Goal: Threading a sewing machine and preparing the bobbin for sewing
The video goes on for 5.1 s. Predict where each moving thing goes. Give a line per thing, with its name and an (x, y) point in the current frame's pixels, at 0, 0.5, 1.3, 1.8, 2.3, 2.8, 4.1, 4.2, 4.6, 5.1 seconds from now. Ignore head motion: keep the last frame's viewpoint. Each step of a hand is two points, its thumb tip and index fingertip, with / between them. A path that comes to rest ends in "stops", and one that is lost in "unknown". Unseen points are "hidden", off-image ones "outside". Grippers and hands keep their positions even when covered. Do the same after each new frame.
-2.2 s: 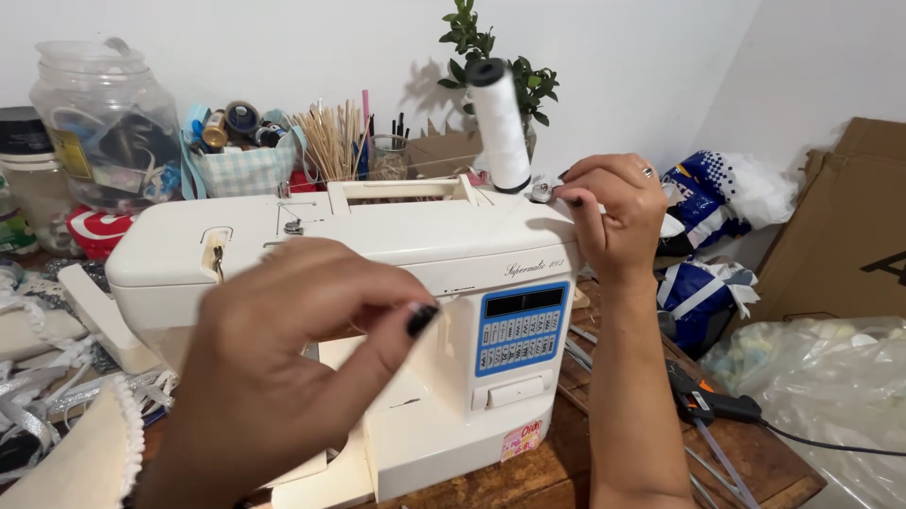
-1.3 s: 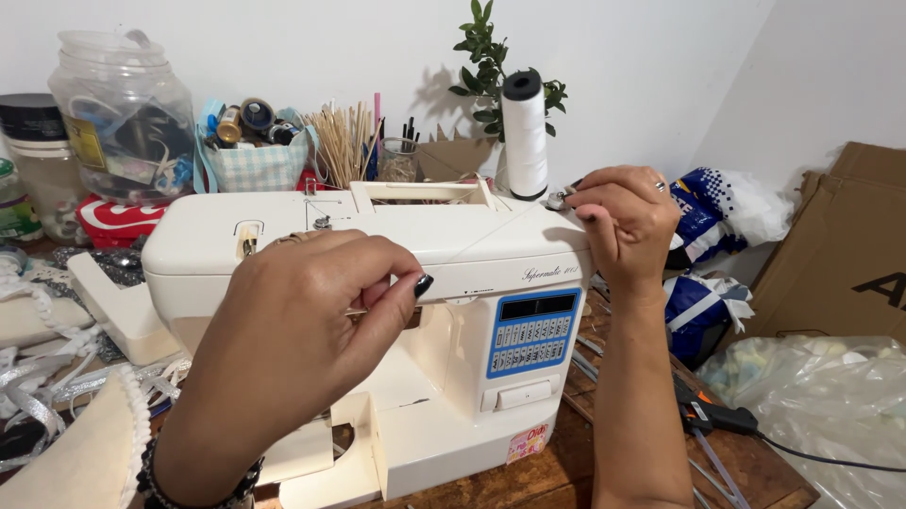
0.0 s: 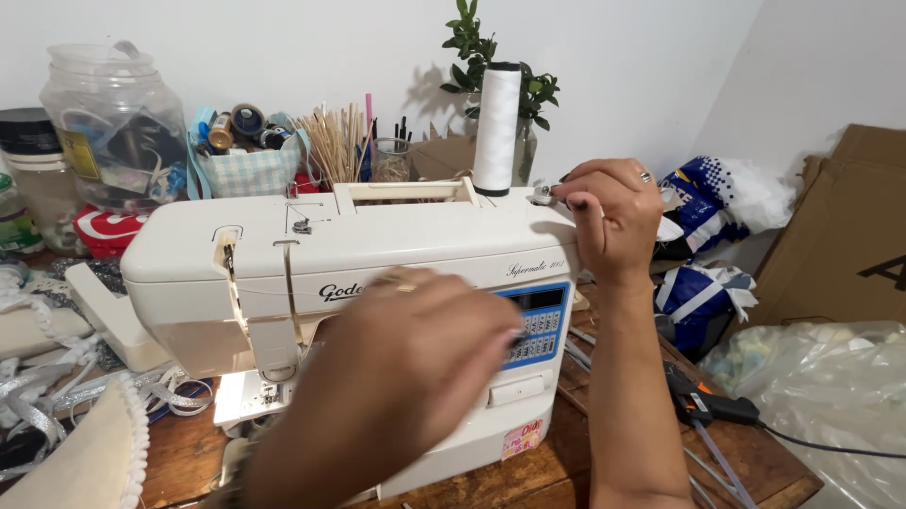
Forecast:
strand of white thread: (521, 276) (475, 243) (462, 238) (465, 239) (396, 275) (569, 289) (450, 287) (454, 275) (457, 250) (426, 258)
left hand: (508, 342)/(523, 330) (427, 287)/(428, 290) (406, 278)/(406, 285) (406, 278)/(403, 288) (227, 380)/(300, 328) (574, 343)/(612, 339) (352, 356)/(377, 358) (365, 342)/(381, 330) (375, 294)/(385, 292) (331, 319)/(341, 301)
right hand: (581, 188)/(555, 195) (583, 193)/(557, 195) (572, 186)/(550, 198) (578, 186)/(560, 198) (584, 187)/(552, 197) (580, 192)/(525, 192) (592, 194)/(545, 190) (581, 193)/(553, 195) stops

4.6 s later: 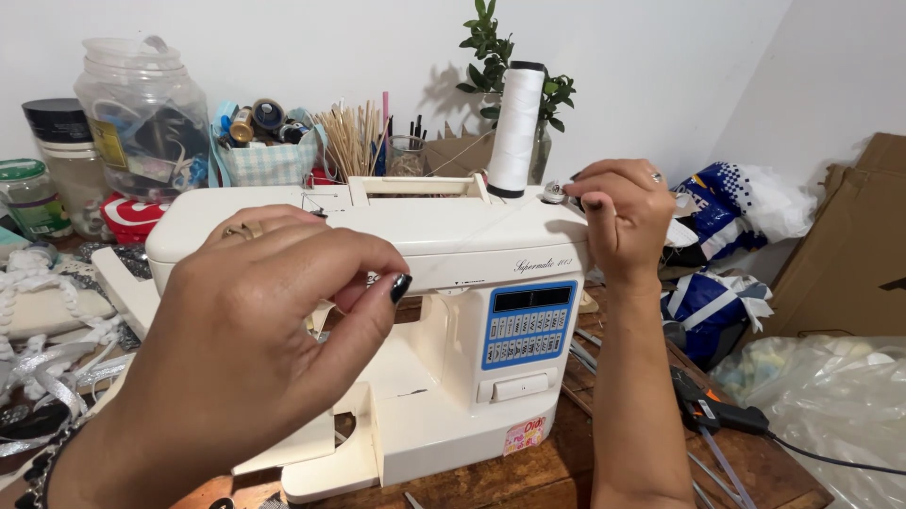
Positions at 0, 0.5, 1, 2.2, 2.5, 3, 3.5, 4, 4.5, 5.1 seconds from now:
small metal bobbin with white thread: (553, 192) (556, 192) (554, 197) (548, 193) (550, 195) (551, 194) (553, 194) (599, 119) (604, 153) (565, 181)
strand of white thread: (467, 243) (437, 252) (509, 279) (444, 264) (469, 239) (474, 238) (446, 239) (510, 179) (531, 230) (437, 242)
left hand: (386, 283)/(395, 282) (342, 308)/(353, 291) (437, 325)/(472, 318) (357, 316)/(358, 312) (398, 268)/(395, 272) (413, 263)/(403, 273) (365, 270)/(367, 245) (479, 268)/(457, 233) (478, 276)/(507, 317) (339, 248)/(338, 267)
right hand: (596, 189)/(568, 192) (598, 192)/(566, 191) (599, 199)/(539, 189) (581, 201)/(558, 197) (593, 196)/(551, 186) (592, 194)/(553, 188) (601, 176)/(563, 194) (611, 123)/(594, 117) (625, 152)/(605, 138) (575, 177)/(551, 177)

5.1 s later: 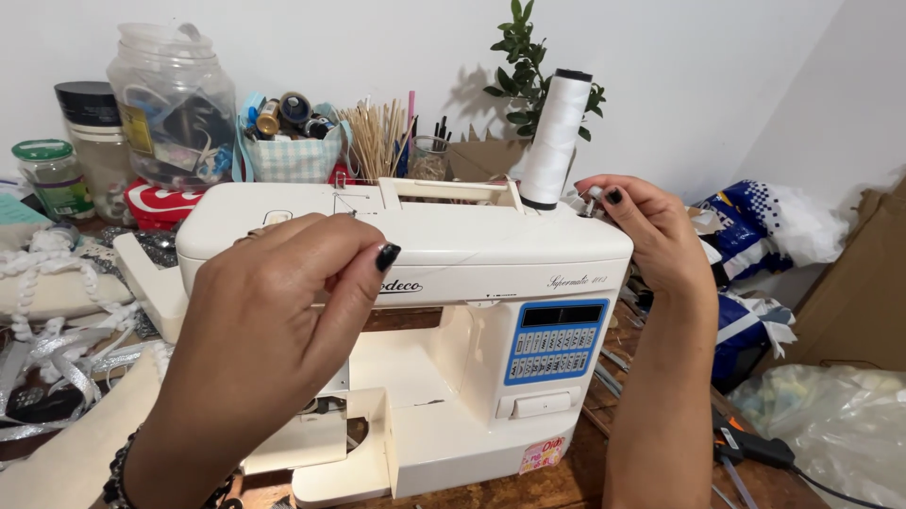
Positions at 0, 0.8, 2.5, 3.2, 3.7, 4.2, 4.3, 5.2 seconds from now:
small metal bobbin with white thread: (597, 192) (591, 204) (593, 209) (591, 218) (592, 222) (595, 226) (594, 224) (604, 223)
strand of white thread: (474, 254) (465, 261) hidden (453, 321) (467, 309) (490, 300) (497, 294) (485, 276)
left hand: (374, 256)/(369, 274) (339, 311)/(363, 287) unknown
right hand: (609, 189)/(583, 187) (611, 194)/(582, 194) (613, 193)/(588, 201) (638, 191)/(597, 204) (627, 196)/(587, 205) (635, 223)/(597, 216) (628, 211)/(589, 211) (628, 190)/(585, 212)

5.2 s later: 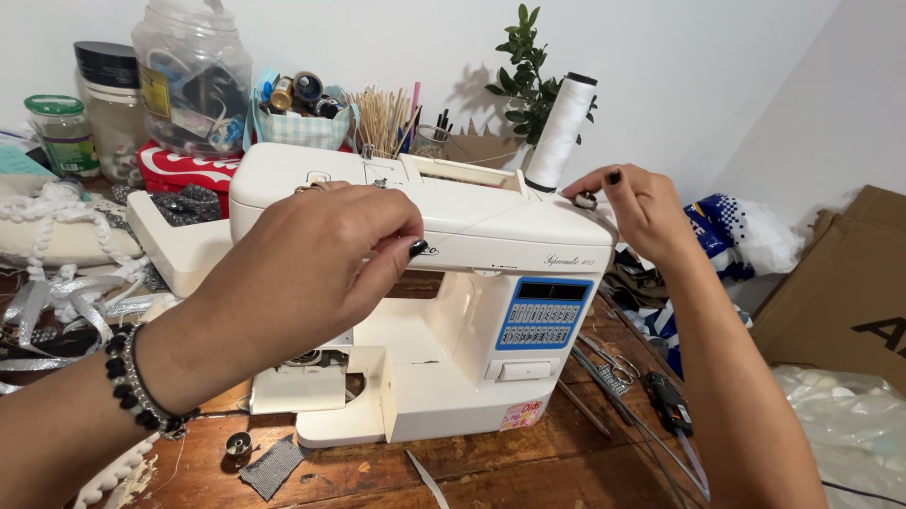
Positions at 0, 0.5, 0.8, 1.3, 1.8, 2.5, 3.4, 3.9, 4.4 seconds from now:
small metal bobbin with white thread: (585, 201) (585, 199) (583, 202) (813, 209) (676, 403) outside outside outside outside
strand of white thread: (488, 219) (468, 217) (454, 238) (547, 274) outside outside outside outside outside
left hand: (405, 244)/(402, 248) (369, 237)/(367, 243) (357, 265)/(362, 258) (384, 312)/(394, 315) outside outside outside outside outside
right hand: (606, 171)/(570, 192) (580, 176)/(569, 177) (596, 198)/(572, 193) (807, 227)/(803, 205) unknown

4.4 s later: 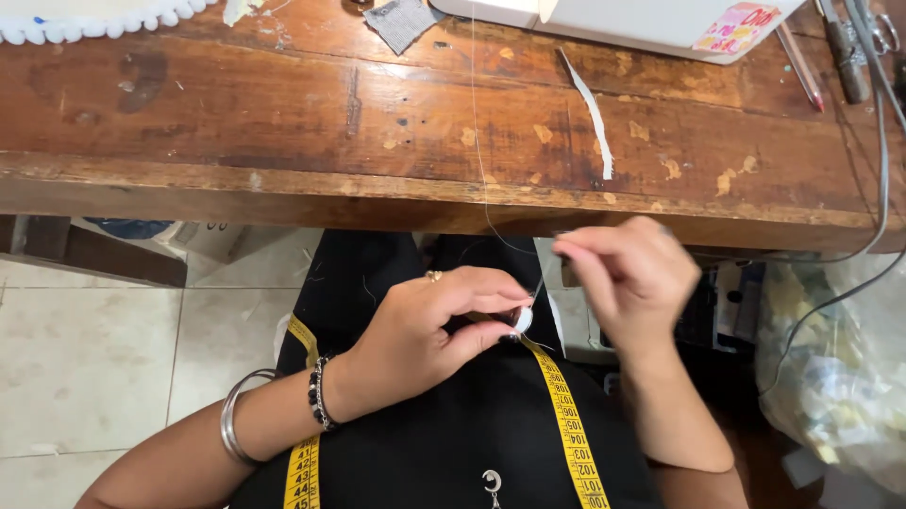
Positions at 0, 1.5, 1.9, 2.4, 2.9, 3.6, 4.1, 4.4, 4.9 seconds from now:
small metal bobbin with white thread: (522, 320) (524, 315) (512, 298) (516, 303) (519, 306) (516, 298) (528, 313) (583, 334) hidden
strand of white thread: (541, 280) (507, 223) (500, 234) (567, 231) (558, 220) (582, 228) (514, 236) (615, 213) outside
left hand: (507, 329)/(520, 295) (514, 326)/(506, 298) (498, 308)/(458, 293) (502, 315)/(458, 299) (502, 319)/(468, 298) (502, 308)/(458, 297) (519, 328)/(460, 305) (602, 368)/(573, 317) (769, 42)/(740, 14)
right hand: (557, 246)/(563, 247) (536, 270)/(544, 261) (523, 337)/(519, 323) (538, 330)/(529, 313) (532, 328)/(525, 317) (522, 341)/(535, 331) (565, 302)/(561, 290) (631, 370)/(611, 343) unknown

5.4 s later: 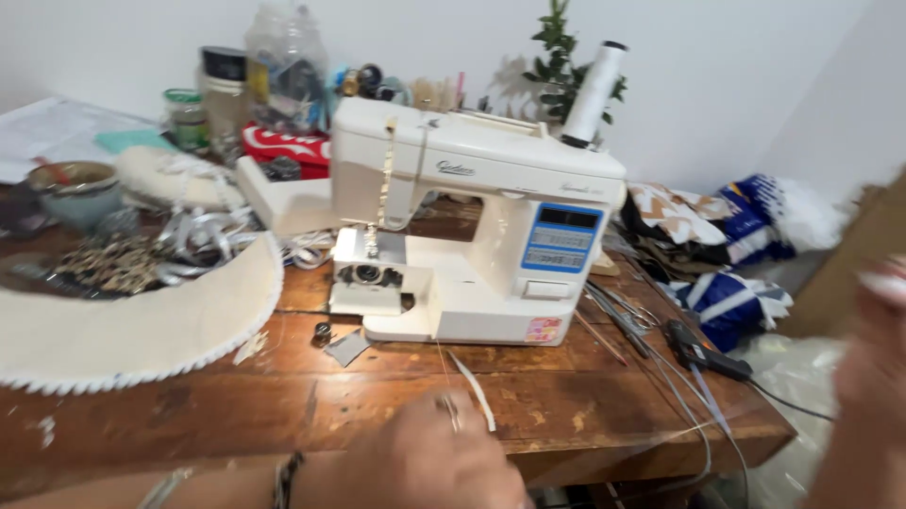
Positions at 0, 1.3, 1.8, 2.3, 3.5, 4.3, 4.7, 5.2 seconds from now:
strand of white thread: (637, 450) hidden hidden (466, 188) (501, 141) (492, 134) (492, 129) (501, 134)

